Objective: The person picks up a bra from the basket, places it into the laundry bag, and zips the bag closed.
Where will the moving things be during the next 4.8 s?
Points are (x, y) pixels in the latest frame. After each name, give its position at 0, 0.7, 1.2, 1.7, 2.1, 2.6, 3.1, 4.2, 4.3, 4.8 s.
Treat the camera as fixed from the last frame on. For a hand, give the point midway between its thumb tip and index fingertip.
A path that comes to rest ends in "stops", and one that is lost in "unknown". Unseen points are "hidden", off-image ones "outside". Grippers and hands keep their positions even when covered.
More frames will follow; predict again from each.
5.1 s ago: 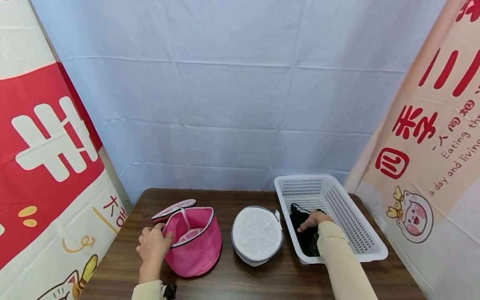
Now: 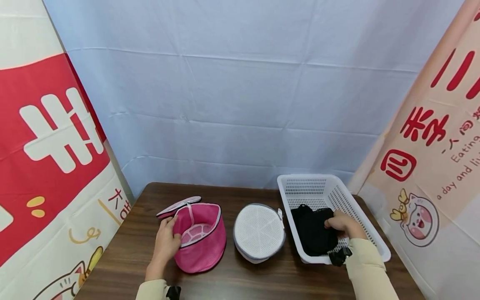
black bra: (315, 230) (317, 221) (319, 214) (325, 203) (324, 200) (317, 197) (311, 192) (288, 186) (284, 185) (271, 188)
right hand: (337, 219) (340, 215) (344, 213) (350, 203) (349, 199) (343, 193) (336, 187) (312, 178) (308, 177) (294, 176)

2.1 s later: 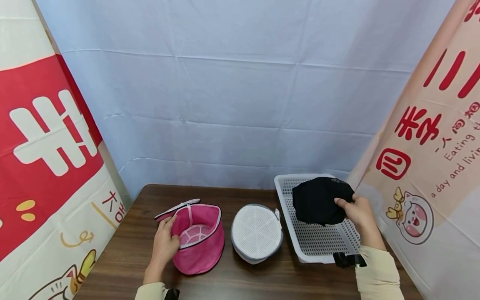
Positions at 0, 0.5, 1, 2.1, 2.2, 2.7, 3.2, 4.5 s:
black bra: (321, 200) (314, 197) (308, 192) (285, 186) (281, 186) (268, 189) (255, 188) (222, 196)
right hand: (345, 198) (339, 193) (332, 186) (308, 178) (305, 177) (290, 176) (277, 174) (244, 182)

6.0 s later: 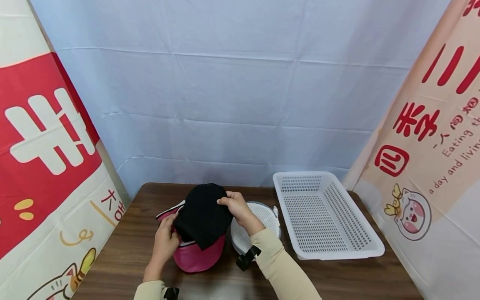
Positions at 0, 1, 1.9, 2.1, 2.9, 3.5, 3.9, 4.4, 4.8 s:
black bra: (203, 214) (203, 222) (199, 224) (199, 223) (196, 228) stops
pink mesh laundry bag: (199, 248) (199, 245) (201, 243) (200, 243) (199, 239) stops
right hand: (223, 201) (223, 213) (222, 214) (223, 214) (216, 220) (216, 223) stops

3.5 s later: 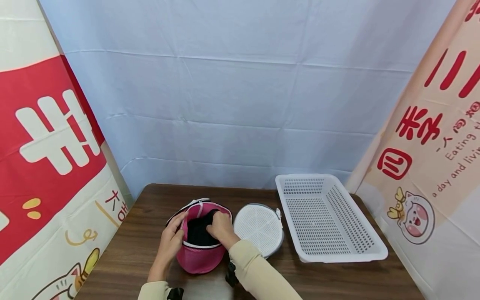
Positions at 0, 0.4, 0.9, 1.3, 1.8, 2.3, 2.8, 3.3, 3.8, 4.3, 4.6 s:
right hand: (218, 225) (220, 225) (221, 223) (220, 226) (213, 217) (216, 206) (216, 201) (212, 199) (210, 201) (213, 195) (218, 193)

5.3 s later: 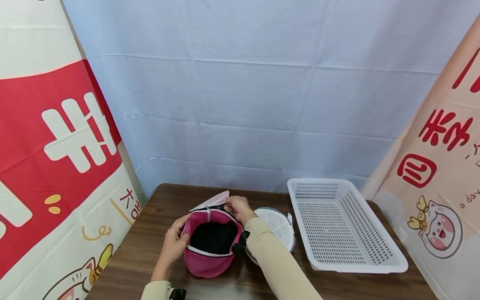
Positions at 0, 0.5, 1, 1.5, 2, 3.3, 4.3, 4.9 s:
left hand: (195, 224) (195, 225) (195, 224) (193, 226) (192, 224) (191, 217) (187, 219) (187, 215)

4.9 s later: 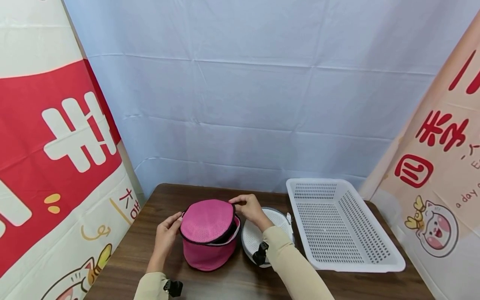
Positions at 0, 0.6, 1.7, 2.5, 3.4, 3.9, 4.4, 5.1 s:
left hand: (186, 215) (189, 217) (191, 218) (191, 217) (196, 211) (205, 204) (217, 205) (216, 205)

